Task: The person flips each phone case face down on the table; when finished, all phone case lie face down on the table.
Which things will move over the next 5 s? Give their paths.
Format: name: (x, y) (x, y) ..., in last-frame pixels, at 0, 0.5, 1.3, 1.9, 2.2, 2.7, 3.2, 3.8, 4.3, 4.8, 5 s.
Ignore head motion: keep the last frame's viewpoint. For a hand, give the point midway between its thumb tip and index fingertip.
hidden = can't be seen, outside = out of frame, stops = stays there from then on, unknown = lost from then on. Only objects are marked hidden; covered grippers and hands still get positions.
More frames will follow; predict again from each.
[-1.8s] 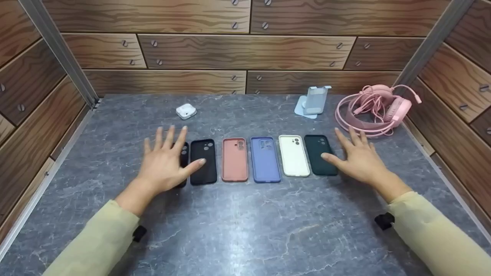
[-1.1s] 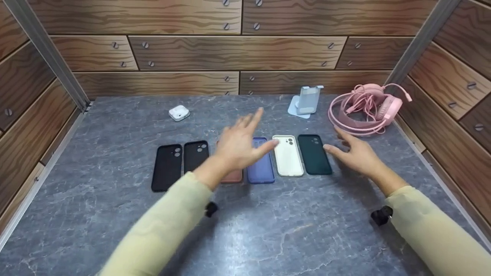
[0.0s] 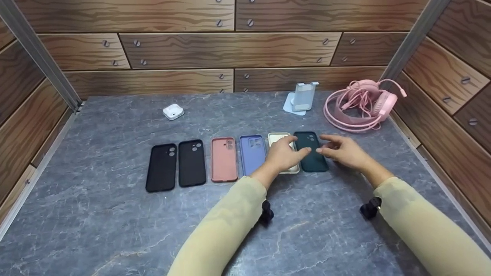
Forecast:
left hand: (308, 146) (309, 153) (309, 155) (308, 154) (310, 150) (320, 148) stops

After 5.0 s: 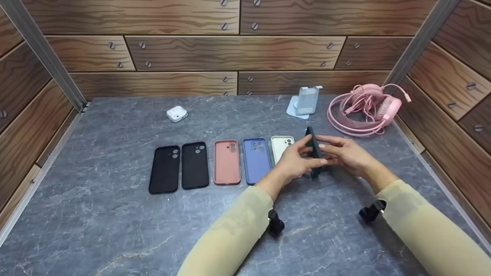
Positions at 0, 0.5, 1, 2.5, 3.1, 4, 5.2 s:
left hand: (324, 151) (321, 151) (318, 153) (314, 156) (315, 156) (314, 156) (312, 159)

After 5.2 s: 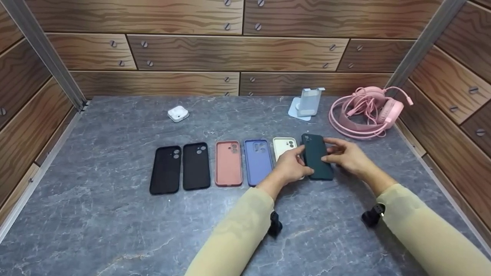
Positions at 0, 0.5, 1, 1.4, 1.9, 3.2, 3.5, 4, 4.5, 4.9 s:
left hand: (314, 161) (314, 162) (314, 159) (301, 149) (285, 152) (287, 162) stops
right hand: (328, 152) (327, 154) (327, 155) (327, 151) (307, 152) (302, 160) (301, 161) (301, 162) (305, 158) (305, 155)

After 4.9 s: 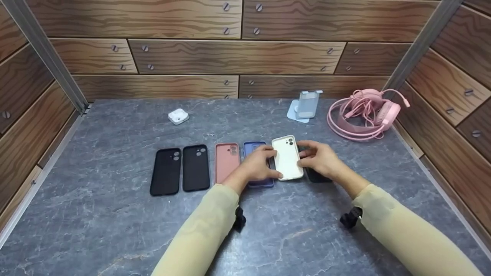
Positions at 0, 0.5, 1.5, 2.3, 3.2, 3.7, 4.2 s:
left hand: (286, 166) (287, 165) (303, 164) (299, 160) (292, 154) (287, 155) (288, 155)
right hand: (303, 157) (303, 159) (302, 156) (297, 154) (292, 158) (291, 157) (295, 154)

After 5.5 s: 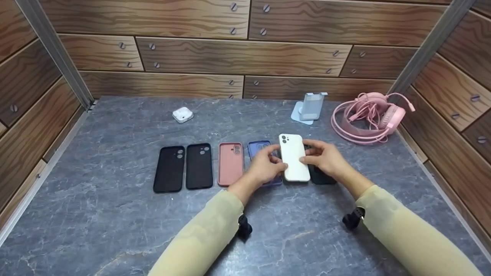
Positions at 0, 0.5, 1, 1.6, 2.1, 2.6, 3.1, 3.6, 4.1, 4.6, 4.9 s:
left hand: (290, 158) (291, 161) (290, 161) (289, 162) (289, 164) (288, 165) (288, 165) (276, 154) (258, 155) (258, 158) (258, 159)
right hand: (307, 153) (307, 155) (306, 156) (306, 157) (306, 158) (305, 158) (306, 159) (306, 157) (286, 157) (282, 160) (281, 160)

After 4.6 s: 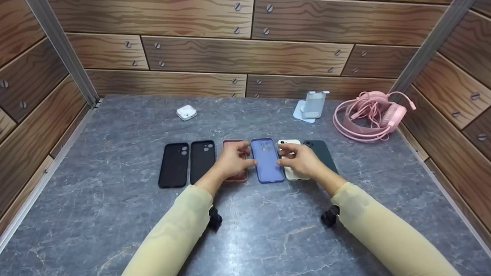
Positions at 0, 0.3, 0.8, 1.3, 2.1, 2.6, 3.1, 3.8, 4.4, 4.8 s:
left hand: (260, 155) (261, 156) (263, 158) (264, 162) (265, 164) (264, 164) (264, 164) (264, 164) (273, 161) (279, 163)

